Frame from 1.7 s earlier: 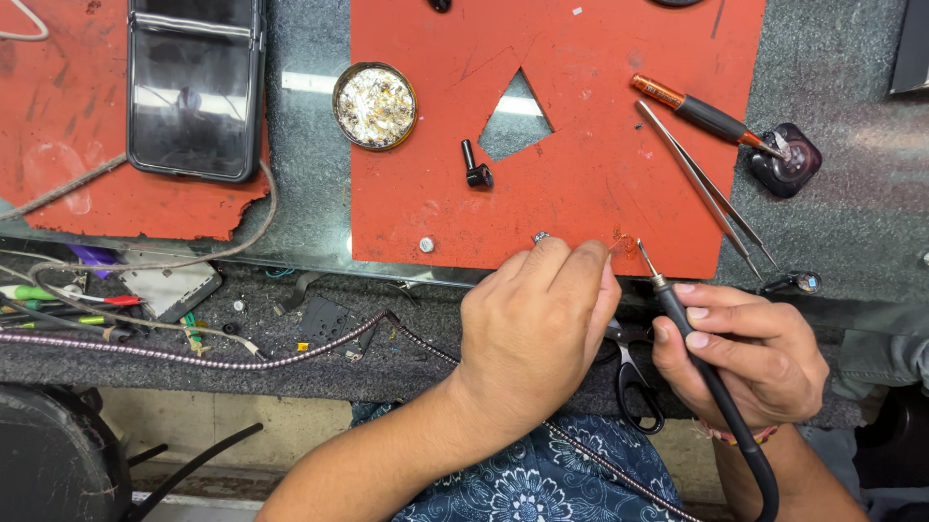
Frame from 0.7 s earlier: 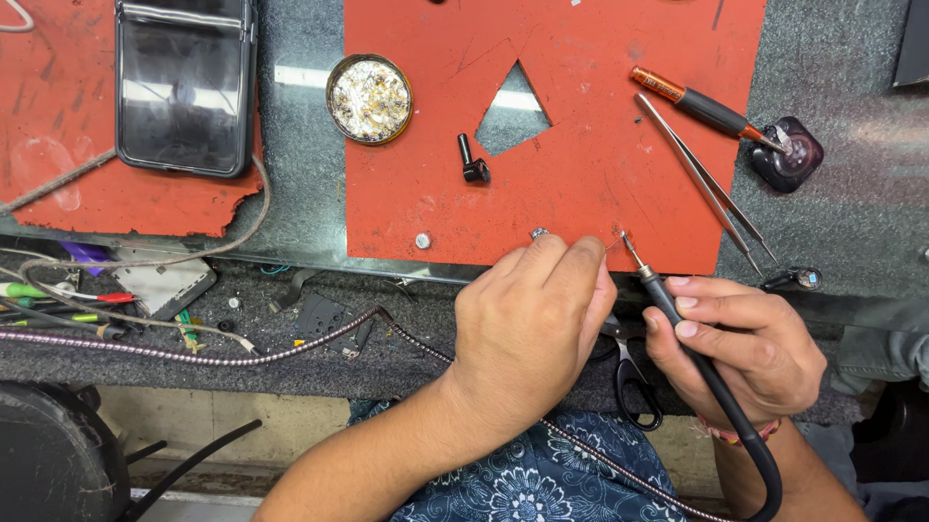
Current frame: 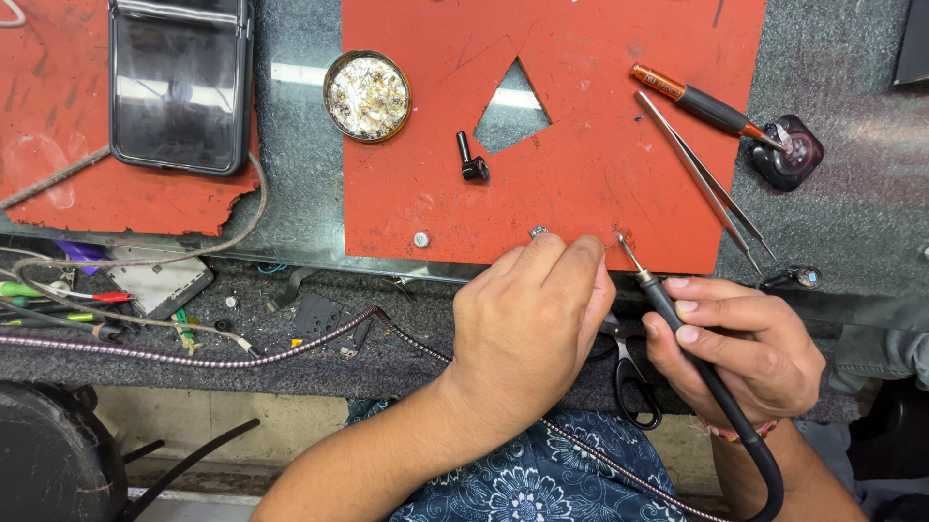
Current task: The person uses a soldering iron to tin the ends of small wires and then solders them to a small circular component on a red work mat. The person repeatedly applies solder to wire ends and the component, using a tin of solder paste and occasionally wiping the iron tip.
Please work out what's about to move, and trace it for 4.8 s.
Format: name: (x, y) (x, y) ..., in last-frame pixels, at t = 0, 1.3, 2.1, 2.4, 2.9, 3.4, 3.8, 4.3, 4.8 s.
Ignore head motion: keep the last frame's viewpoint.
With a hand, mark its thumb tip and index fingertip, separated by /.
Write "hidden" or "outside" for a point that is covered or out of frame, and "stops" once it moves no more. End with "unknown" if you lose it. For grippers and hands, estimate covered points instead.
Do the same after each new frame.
black soldering iron: (692, 351) (793, 427) (753, 409) (709, 357) (714, 352) (699, 353) (677, 360) (678, 362) (717, 367)
short thin wire: (610, 244) (654, 382) (635, 289) (628, 256) (618, 241) (616, 240) (614, 241) (614, 242) (619, 250)
left hand: (606, 278)/(592, 248) (601, 407)/(621, 395) (599, 356)/(614, 324) (601, 297)/(616, 256) (614, 283)/(608, 250) (614, 274)/(602, 253) (612, 275)/(601, 253) (611, 277)/(600, 252) (610, 288)/(606, 263)
right hand: (643, 317)/(690, 324) (684, 400)/(762, 408) (739, 463)/(728, 366) (671, 315)/(693, 308) (670, 314)/(707, 317) (650, 318)/(680, 316) (632, 335)/(649, 328) (634, 332)/(648, 333) (669, 327)/(698, 341)

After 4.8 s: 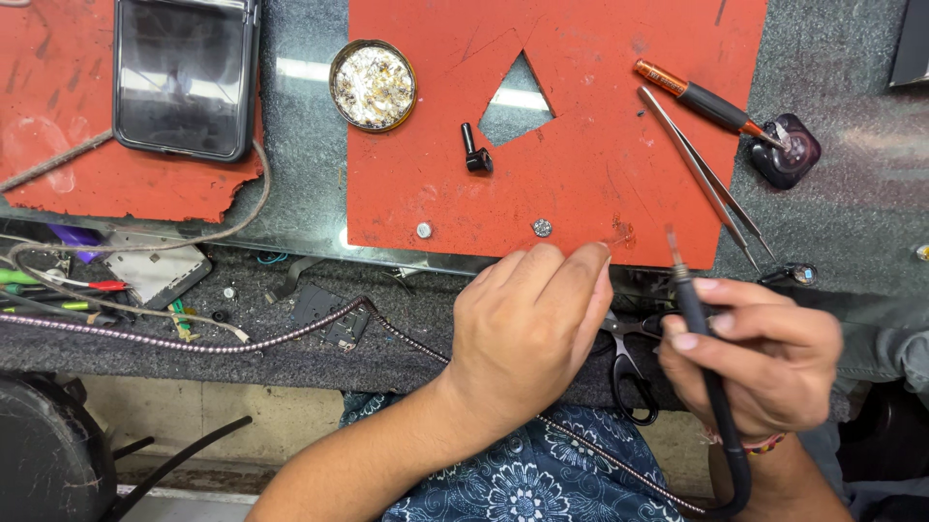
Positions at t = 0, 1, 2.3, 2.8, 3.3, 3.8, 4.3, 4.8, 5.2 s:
black soldering iron: (707, 358) (762, 423) (706, 428) (745, 381) (743, 371) (746, 322) (627, 336) (517, 289) (511, 303)
short thin wire: (614, 242) (632, 383) (618, 429) (634, 366) (635, 363) (525, 294) (398, 215) (406, 230) (407, 230)
round tin of solder paste: (373, 86) (373, 86) (373, 86) (373, 86) (373, 86) (373, 86) (417, 142) (426, 144) (430, 139)
left hand: (605, 279)/(602, 254) (618, 401)/(627, 372) (609, 454)/(612, 431) (623, 393)/(620, 362) (620, 385)/(610, 368) (366, 180)/(351, 175) (388, 239)/(373, 229) (391, 254)/(380, 246) (394, 254)/(381, 244)
right hand: (661, 321)/(688, 333) (637, 381)/(713, 416) (619, 428)/(672, 441) (652, 367)/(714, 390) (651, 359)/(720, 377) (723, 401)/(722, 298) (579, 303)/(563, 246) (477, 270)/(466, 253) (478, 279)/(462, 267)

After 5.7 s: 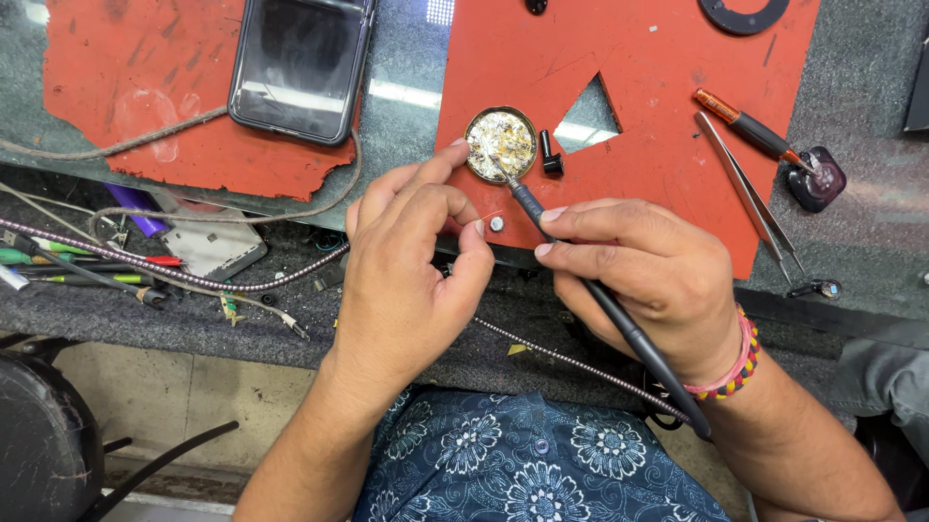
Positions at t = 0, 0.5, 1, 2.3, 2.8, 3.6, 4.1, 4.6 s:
black soldering iron: (588, 278) (585, 276) (584, 276) (753, 334) (782, 330) (749, 348) (734, 355) (741, 351)
short thin wire: (488, 216) (489, 216) (489, 216) (594, 290) (687, 246) (681, 240) stops
left hand: (475, 237)/(466, 227) (476, 237)/(467, 227) (477, 238)/(468, 228) (574, 308)/(569, 296) (679, 271)/(665, 270) (678, 276)/(659, 270) stops
right hand: (555, 264)/(553, 245) (552, 260)/(549, 243) (547, 256)/(544, 240) (767, 347)/(772, 333) (754, 323)/(786, 319) (703, 329)/(736, 335) (694, 353)/(710, 343) (692, 329)/(716, 343)

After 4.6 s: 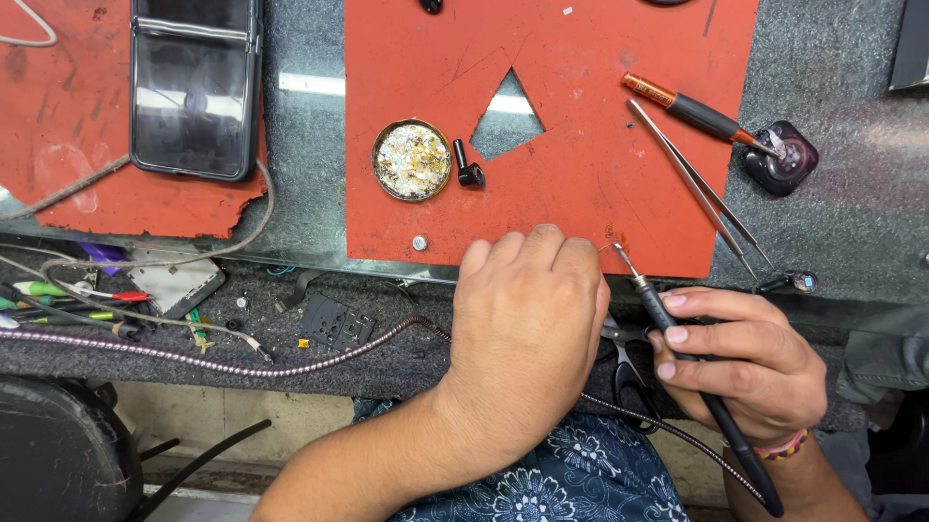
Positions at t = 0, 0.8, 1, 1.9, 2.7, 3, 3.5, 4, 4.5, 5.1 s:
black soldering iron: (691, 365) (719, 360) (722, 351) (718, 350) (719, 349) (690, 362) (681, 362) (710, 354) (690, 365) (696, 356)
left hand: (601, 287)/(579, 286) (599, 286)/(577, 285) (602, 288)/(580, 286) (605, 286)/(583, 284) (603, 284)/(581, 286) (601, 284)/(579, 287) (600, 288)/(578, 287) (584, 297)/(578, 295) (589, 293)/(579, 292) (594, 293)/(577, 293)
right hand: (641, 340)/(662, 358) (665, 330)/(707, 348) (676, 323)/(725, 338) (675, 323)/(722, 336) (670, 326)/(718, 340) (646, 333)/(670, 347) (642, 339)/(658, 352) (675, 330)/(718, 342) (650, 337)/(694, 353) (657, 332)/(701, 345)

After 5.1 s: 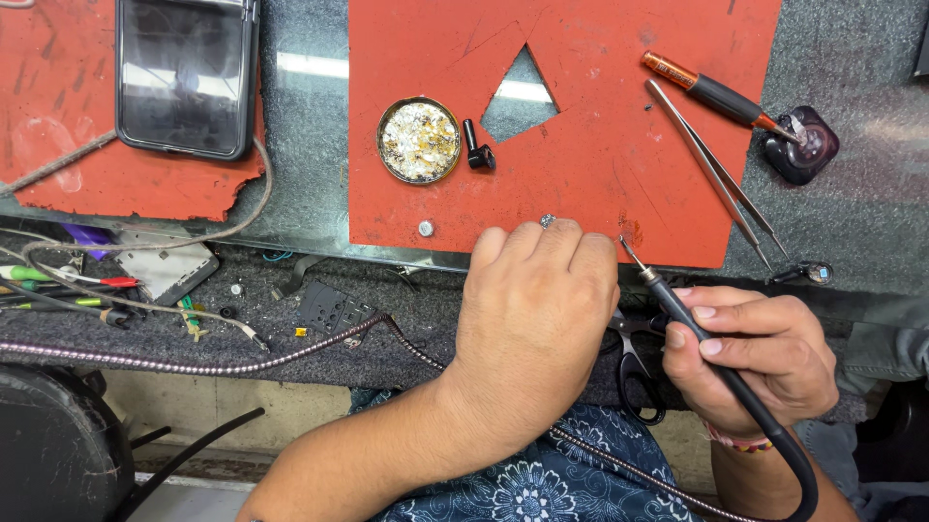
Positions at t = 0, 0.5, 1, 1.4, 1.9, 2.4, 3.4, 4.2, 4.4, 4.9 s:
black soldering iron: (708, 348) (708, 350) (721, 339) (555, 296) (532, 294) (534, 291) (579, 250) (654, 238) (706, 276) (755, 334)
short thin wire: (617, 241) (617, 241) (586, 259) (442, 244) (437, 247) (437, 247) (438, 247) (447, 256) (491, 280) (619, 233)
left hand: (608, 283)/(591, 282) (608, 283)/(590, 281) (574, 290)/(559, 282) (436, 270)/(415, 252) (426, 270)/(411, 256) (427, 274)/(412, 261) (428, 271)/(411, 265) (437, 284)/(419, 269) (476, 301)/(459, 284) (609, 270)/(594, 256)
right hand: (668, 322)/(715, 336) (670, 324)/(716, 338) (681, 328)/(728, 328) (520, 300)/(530, 282) (504, 292)/(504, 271) (506, 290)/(504, 271) (538, 248)/(548, 232) (677, 243)/(688, 246) (738, 282)/(737, 282) (730, 327)/(774, 329)

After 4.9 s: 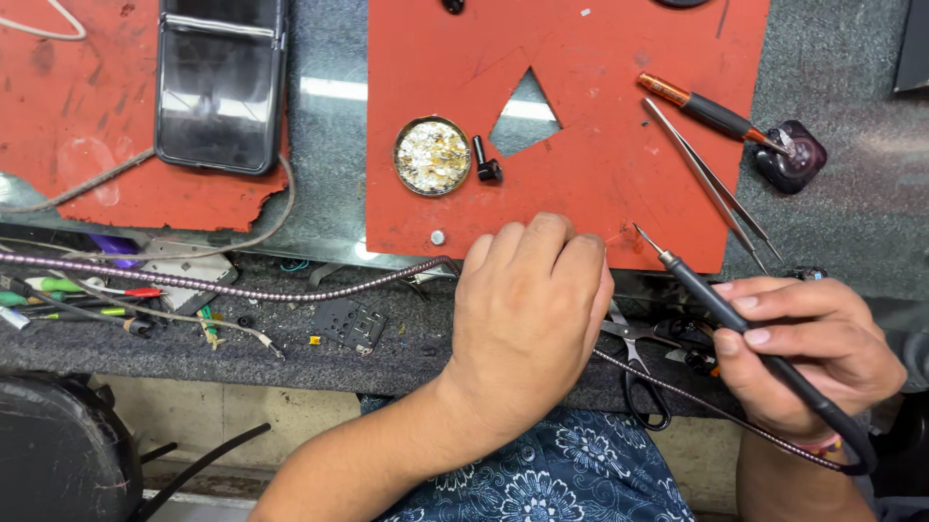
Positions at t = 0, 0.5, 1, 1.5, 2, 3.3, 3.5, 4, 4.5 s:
black soldering iron: (743, 334) (725, 334) (710, 340) (710, 345) (716, 347) (611, 237) (643, 237) (740, 324) (680, 363)
short thin wire: (614, 239) (622, 239) (619, 240) (608, 247) (604, 248) (532, 284) (531, 275) (535, 262) (535, 259)
left hand: (605, 274)/(592, 260) (611, 273)/(596, 271) (612, 277)/(597, 267) (604, 284)/(585, 280) (596, 281)/(582, 277) (520, 308)/(510, 287) (523, 297)/(512, 279) (526, 284)/(519, 281) (528, 279)/(518, 281)
right hand: (721, 327)/(760, 328) (696, 333)/(730, 335) (678, 336)/(709, 337) (683, 345)/(711, 346) (689, 348)/(721, 350) (551, 250)/(592, 262) (568, 272)/(627, 279) (734, 348)/(723, 316) (629, 348)/(652, 341)

